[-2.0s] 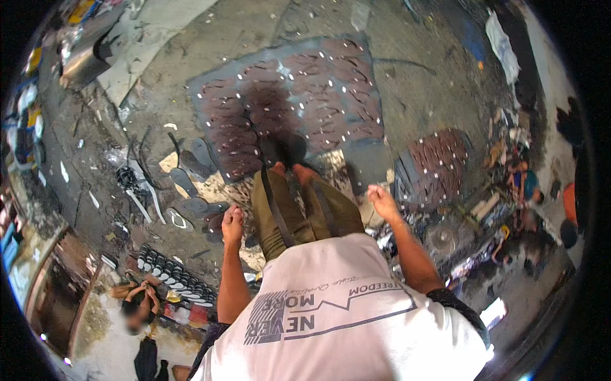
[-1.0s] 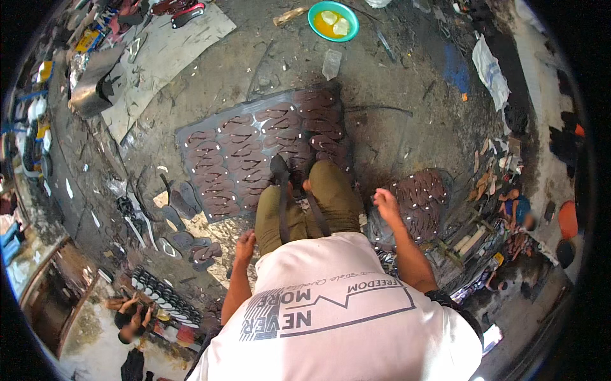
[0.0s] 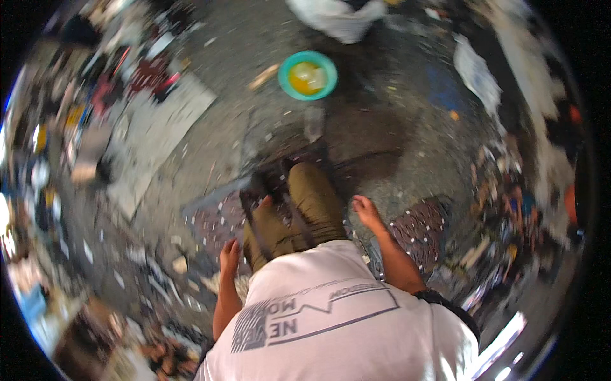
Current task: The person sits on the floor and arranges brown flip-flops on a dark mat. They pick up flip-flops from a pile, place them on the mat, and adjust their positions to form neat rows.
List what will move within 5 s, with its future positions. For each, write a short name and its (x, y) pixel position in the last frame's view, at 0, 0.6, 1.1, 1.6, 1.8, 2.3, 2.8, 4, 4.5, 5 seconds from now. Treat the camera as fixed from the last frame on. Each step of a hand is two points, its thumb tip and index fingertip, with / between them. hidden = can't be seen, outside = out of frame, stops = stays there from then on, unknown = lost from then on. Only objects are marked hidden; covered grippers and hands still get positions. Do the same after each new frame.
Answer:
knife with wooden handle: hidden hidden hidden hidden hidden hidden hidden hidden (347, 299) (332, 289)
rubber strip with row of brown flip-flops: (208, 227) (208, 227) (208, 227) (208, 227) (208, 227) (208, 227) (208, 227) (208, 227) (208, 227) (209, 242)
rubber strip with row of brown flip-flops: (273, 195) (273, 195) (273, 195) (273, 195) (273, 195) (273, 195) (273, 195) (273, 195) (273, 195) (284, 206)
rubber strip with row of brown flip-flops: (304, 180) (304, 180) (304, 180) (304, 180) (304, 180) (304, 180) (304, 180) (304, 180) (304, 180) (320, 217)
dark loose sandal sole: hidden hidden hidden hidden (257, 314) (257, 314) (257, 314) (250, 319) (329, 321) hidden
left hand: (236, 242)/(235, 238) (259, 214)/(257, 210) (291, 236)/(289, 234) (306, 280)/(304, 282) (304, 296)/(302, 293) (311, 321)/(307, 315) (308, 368)/(309, 367) (254, 325)/(248, 322) (220, 283)/(213, 276) (214, 273)/(210, 270)
right hand: (352, 203)/(353, 199) (382, 189)/(382, 188) (383, 233)/(384, 231) (399, 262)/(397, 258) (389, 276)/(389, 272) (386, 267)/(383, 264) (301, 326)/(298, 320) (323, 319)/(326, 316) (337, 311)/(338, 309) (352, 290)/(352, 289)

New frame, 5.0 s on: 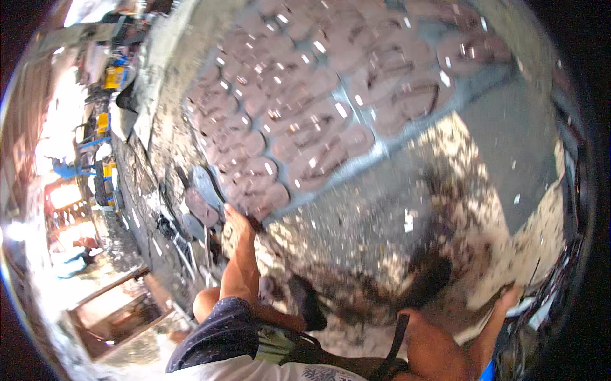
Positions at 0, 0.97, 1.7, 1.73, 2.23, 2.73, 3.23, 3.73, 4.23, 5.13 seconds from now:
knife with wooden handle: (494, 270) (423, 180) (378, 242) (378, 243) (354, 218) (276, 157) (219, 115) (221, 125) (438, 74) (398, 152)
rubber strip with row of brown flip-flops: (234, 148) (321, 121) (324, 127) (323, 127) (312, 118) (312, 118) (312, 118) (312, 118) (312, 118) (274, 149)
rubber strip with row of brown flip-flops: (291, 105) (382, 40) (392, 50) (393, 50) (367, 38) (367, 38) (367, 38) (367, 38) (367, 38) (344, 75)
rubber strip with row of brown flip-flops: (377, 67) (436, 3) (448, 16) (447, 15) outside outside outside outside outside (419, 29)
rubber strip with row of brown flip-flops: (449, 33) outside (484, 19) (485, 19) outside outside outside outside outside (471, 8)
thin dark rubber offcut: hidden (294, 181) (294, 196) (294, 198) (287, 198) (256, 216) (203, 251) (111, 297) hidden hidden
left hand: (219, 198)/(220, 199) (349, 220)/(361, 219) (343, 239)/(354, 249) (342, 239)/(353, 250) (342, 248)/(352, 261) (288, 287)/(300, 305) (209, 351)/(235, 350) (68, 305)/(63, 294) (250, 187)/(241, 182) (327, 222)/(352, 208)
right hand: (502, 282)/(501, 282) (414, 221)/(416, 205) (392, 271)/(391, 256) (391, 270)/(391, 257) (352, 235)/(348, 215) (317, 208)/(315, 183) (227, 130)/(229, 114) (204, 133)/(217, 130) (419, 109)/(423, 101) (381, 182)/(387, 166)

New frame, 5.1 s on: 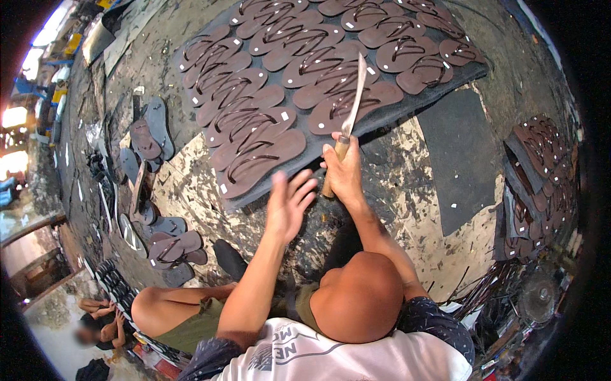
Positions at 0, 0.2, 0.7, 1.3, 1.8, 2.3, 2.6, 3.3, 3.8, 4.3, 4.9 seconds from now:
knife with wooden handle: (347, 129) (335, 154) (307, 152) (244, 66) (224, 45) (214, 85) (278, 108) (481, 232) (398, 130) (354, 183) (329, 138)
rubber strip with row of brown flip-flops: (234, 105) (233, 107) (233, 105) (218, 113) (206, 123) (215, 211) (250, 176) (532, 198) stops
rubber strip with row of brown flip-flops: (315, 57) (314, 63) (318, 58) (283, 51) (283, 51) (283, 51) (283, 51) (333, 87) (274, 84) (276, 91) (267, 75)
rubber strip with row of brown flip-flops: (393, 40) (391, 41) (395, 42) (368, 30) (368, 30) (368, 30) (368, 30) (372, 45) (349, 54) (352, 61) (348, 48)
rubber strip with row of brown flip-flops: (444, 29) (439, 27) (444, 28) (404, 3) (404, 3) (404, 3) (404, 3) (424, 19) (413, 31) (423, 51) (414, 38)
left hand: (271, 173)/(296, 170) (295, 149)/(312, 161) (295, 147)/(305, 166) (259, 175)/(271, 218) (210, 228)/(229, 243) (161, 278)/(188, 293) (154, 268)/(176, 288) (346, 169)/(322, 160) (264, 177)/(273, 177) (320, 141)/(329, 161) (318, 132)/(330, 156)
right hand: (328, 147)/(335, 136) (334, 181)/(336, 170) (302, 143)/(303, 138) (276, 96)/(277, 90) (228, 55)/(230, 50) (206, 98)/(214, 96) (309, 63)/(321, 54) (485, 219)/(492, 216) (381, 142)/(386, 130) (352, 202)/(357, 188) (312, 122)/(315, 114)

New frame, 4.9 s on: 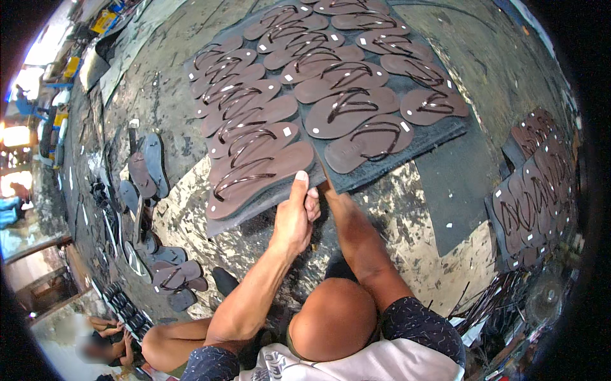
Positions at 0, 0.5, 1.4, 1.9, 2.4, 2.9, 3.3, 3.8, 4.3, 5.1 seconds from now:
knife with wooden handle: (320, 167) (271, 80) (225, 76) (481, 82) (508, 282) (396, 174) (370, 198) (344, 181) (339, 164) (347, 133)
rubber strip with row of brown flip-flops: (243, 119) (234, 121) (213, 189) (342, 129) (526, 226) stops
rubber strip with row of brown flip-flops: (329, 76) (303, 69) (303, 69) (303, 69) (303, 69) (306, 115) (289, 121) (292, 116) stops
rubber strip with row of brown flip-flops: (401, 55) (378, 45) (378, 45) (378, 45) (378, 45) (393, 91) (372, 91) (373, 90) (372, 89) (373, 83)
left hand: (300, 172)/(314, 195) (283, 192)/(300, 221) (189, 352)/(203, 357) (197, 253)/(188, 267) (351, 196)/(338, 188) (256, 206)/(275, 202) (329, 179)/(338, 198) (327, 180)/(332, 199) (332, 181)/(336, 202) (349, 175)/(357, 197)
right hand: (301, 152)/(305, 143) (327, 144)/(333, 132) (217, 84)/(214, 95) (454, 80)/(462, 81) (506, 276)/(514, 276) (375, 186)/(383, 173) (360, 226)/(367, 208) (341, 194)/(346, 198) (332, 203)/(332, 201) (347, 178)/(339, 184)

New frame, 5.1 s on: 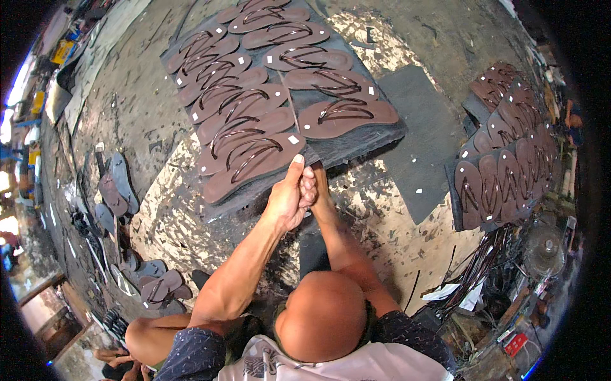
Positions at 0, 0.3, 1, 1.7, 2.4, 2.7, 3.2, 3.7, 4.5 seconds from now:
knife with wooden handle: (294, 116) (309, 99) (294, 80) (227, 40) (209, 44) (184, 59) (388, 104) (397, 105) (249, 221)
rubber strip with row of brown flip-flops: (231, 110) (240, 101) (225, 96) (201, 99) (193, 141) (186, 188) (192, 182) (192, 182) (191, 187)
rubber strip with row of brown flip-flops: (310, 62) (315, 51) (296, 60) (296, 60) (296, 60) (296, 60) (303, 76) (287, 68) (511, 195)
left hand: (296, 155)/(308, 174) (319, 137)/(334, 155) (299, 141)/(314, 168) (245, 184)/(261, 233) (194, 276)/(216, 306) (204, 293)/(231, 314) (309, 165)/(305, 165) (326, 146)/(317, 143) (185, 264)/(186, 260)
right hand: (302, 161)/(295, 168) (312, 155)/(305, 161) (332, 141)/(332, 144) (275, 115)/(277, 117) (209, 52)/(211, 55) (181, 59)/(194, 57) (385, 88)/(386, 80) (392, 85)/(395, 76) (242, 233)/(251, 221)

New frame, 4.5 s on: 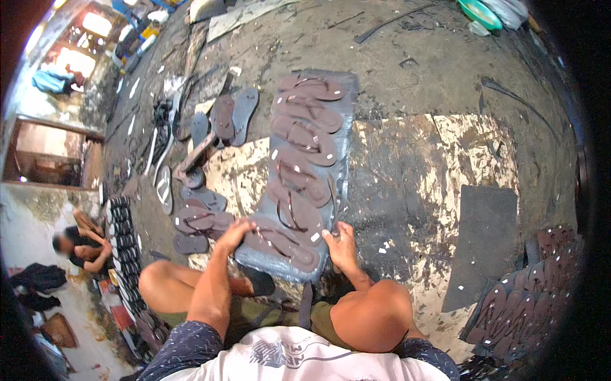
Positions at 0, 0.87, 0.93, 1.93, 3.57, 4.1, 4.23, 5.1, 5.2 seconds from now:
knife with wooden handle: (336, 227) hidden hidden (506, 281) outside outside outside hidden hidden
rubber strip with row of brown flip-flops: (304, 167) (423, 163) (441, 168) hidden hidden hidden hidden hidden hidden
large black rubber sheet: (208, 10) (208, 10) (208, 10) (208, 10) outside outside outside outside outside
left hand: (256, 221)/(253, 217) (385, 218)/(394, 220) (411, 216)/(416, 218) (169, 318)/(174, 319) outside outside outside outside outside
right hand: (326, 232)/(336, 227) (460, 233)/(466, 229) (484, 250)/(485, 254) (498, 249)/(506, 247) outside outside outside unknown

